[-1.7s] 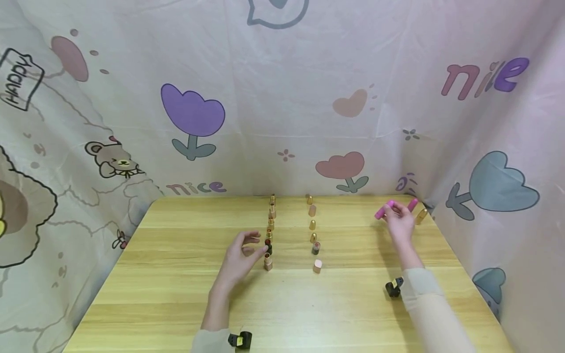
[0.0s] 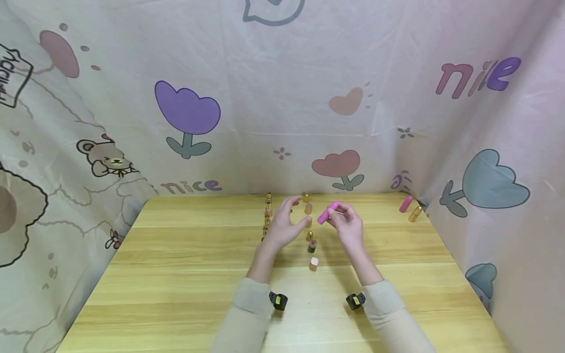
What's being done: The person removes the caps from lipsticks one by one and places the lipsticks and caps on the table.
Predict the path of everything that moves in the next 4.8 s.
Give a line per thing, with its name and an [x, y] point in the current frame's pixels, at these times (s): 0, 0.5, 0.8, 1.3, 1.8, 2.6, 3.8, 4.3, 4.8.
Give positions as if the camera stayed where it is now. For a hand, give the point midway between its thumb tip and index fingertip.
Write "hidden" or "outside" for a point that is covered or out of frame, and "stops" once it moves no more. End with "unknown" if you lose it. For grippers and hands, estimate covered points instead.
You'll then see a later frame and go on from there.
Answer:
pink lipstick: [323, 218] [317, 218] [315, 219] [315, 219] [313, 225] [296, 220] [259, 250] [259, 269] [258, 276]
pink lipstick cap: [333, 207] [326, 209] [325, 210] [325, 211] [337, 209] [332, 214] [320, 261] [317, 274] [315, 281]
left hand: [301, 208] [312, 214] [312, 218] [312, 221] [309, 228] [291, 224] [255, 256] [254, 276] [255, 285]
right hand: [326, 208] [319, 210] [318, 211] [319, 211] [330, 207] [327, 215] [314, 265] [310, 280] [308, 287]

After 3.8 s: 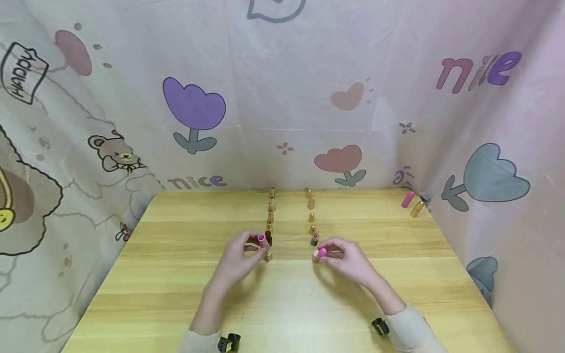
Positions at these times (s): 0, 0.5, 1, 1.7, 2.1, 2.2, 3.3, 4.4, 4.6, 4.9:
pink lipstick: [263, 241] [263, 260] [262, 267] [264, 269] stops
pink lipstick cap: [322, 253] [319, 266] [317, 273] stops
left hand: [259, 248] [258, 267] [259, 276] [259, 277] [260, 277] [260, 276] [261, 278] [259, 273] [256, 266] [253, 248]
right hand: [316, 257] [312, 272] [311, 279] [312, 283] [318, 277] [322, 268] [425, 202] [415, 207] stops

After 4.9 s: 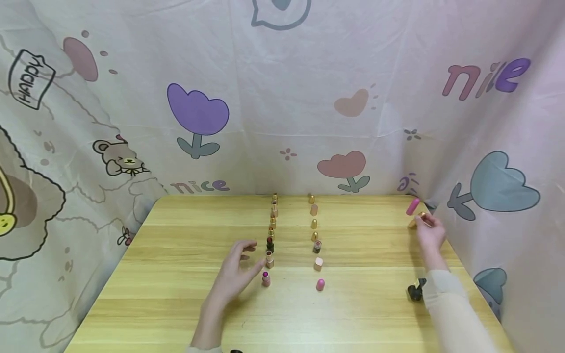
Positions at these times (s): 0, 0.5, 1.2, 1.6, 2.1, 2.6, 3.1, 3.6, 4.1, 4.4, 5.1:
gold lipstick: [413, 223] [403, 220] [384, 218] [370, 218] [350, 220] [336, 221] [327, 223] [328, 223] [326, 223] [322, 224] [311, 218]
gold lipstick cap: [421, 217] [412, 215] [394, 213] [380, 214] [361, 214] [347, 215] [339, 219] [338, 219] [337, 220] [335, 219] [345, 218]
left hand: [254, 254] [262, 232] [289, 217] [302, 212] [316, 210] [326, 215] [326, 224] [325, 226] [323, 227] [320, 228] [305, 222]
right hand: [419, 216] [409, 213] [390, 214] [376, 214] [357, 213] [343, 215] [335, 218] [335, 217] [334, 218] [333, 217] [342, 217]

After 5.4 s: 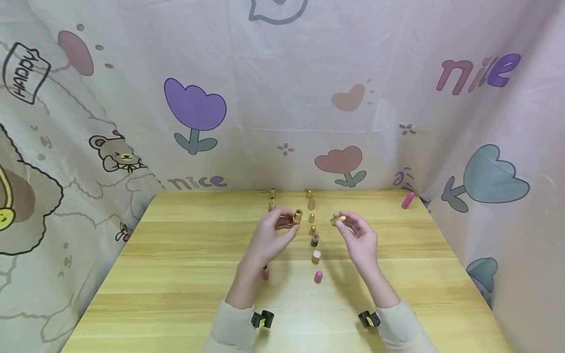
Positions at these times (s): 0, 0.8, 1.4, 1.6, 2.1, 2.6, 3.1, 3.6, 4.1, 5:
gold lipstick: [297, 217] [267, 252] [257, 279] [260, 285] [261, 293] stops
gold lipstick cap: [338, 220] [326, 259] [321, 283] [321, 289] [321, 295] stops
left hand: [292, 224] [263, 258] [252, 286] [255, 293] [257, 300] [258, 299] [258, 300] [258, 301] [258, 301] [253, 304]
right hand: [335, 220] [321, 261] [314, 287] [315, 293] [314, 303] [313, 305] [326, 283] [379, 229] [417, 203] [408, 198]

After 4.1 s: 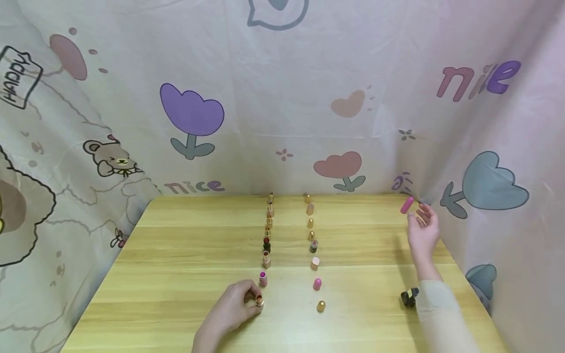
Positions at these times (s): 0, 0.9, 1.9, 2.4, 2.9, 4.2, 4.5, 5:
pink lipstick: [404, 209] [404, 208] [395, 213] [380, 205] [360, 198] [310, 201] [306, 202] [302, 202]
pink lipstick cap: [409, 202] [410, 201] [404, 205] [391, 199] [371, 191] [322, 193] [316, 195] [313, 198]
left hand: [256, 310] [251, 313] [239, 252] [244, 223] [253, 204] [302, 197] [301, 204] [299, 206]
right hand: [416, 209] [407, 203] [395, 208] [384, 199] [364, 192] [315, 194] [307, 198] [305, 199]

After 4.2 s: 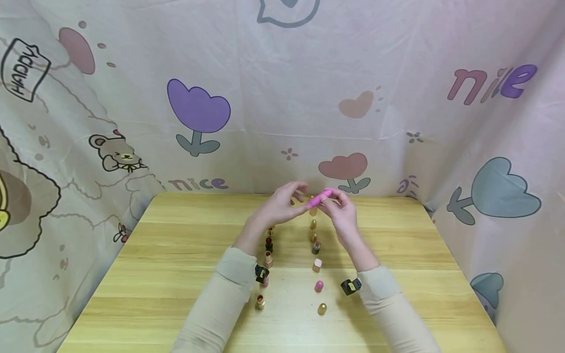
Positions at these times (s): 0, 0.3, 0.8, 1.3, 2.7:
pink lipstick: [313, 202] [308, 202] [305, 203] [291, 205] [236, 220]
pink lipstick cap: [326, 194] [319, 197] [316, 199] [326, 194] [259, 214]
left hand: [305, 198] [304, 204] [301, 207] [286, 209] [231, 223]
right hand: [318, 195] [311, 198] [309, 199] [319, 195] [252, 215]

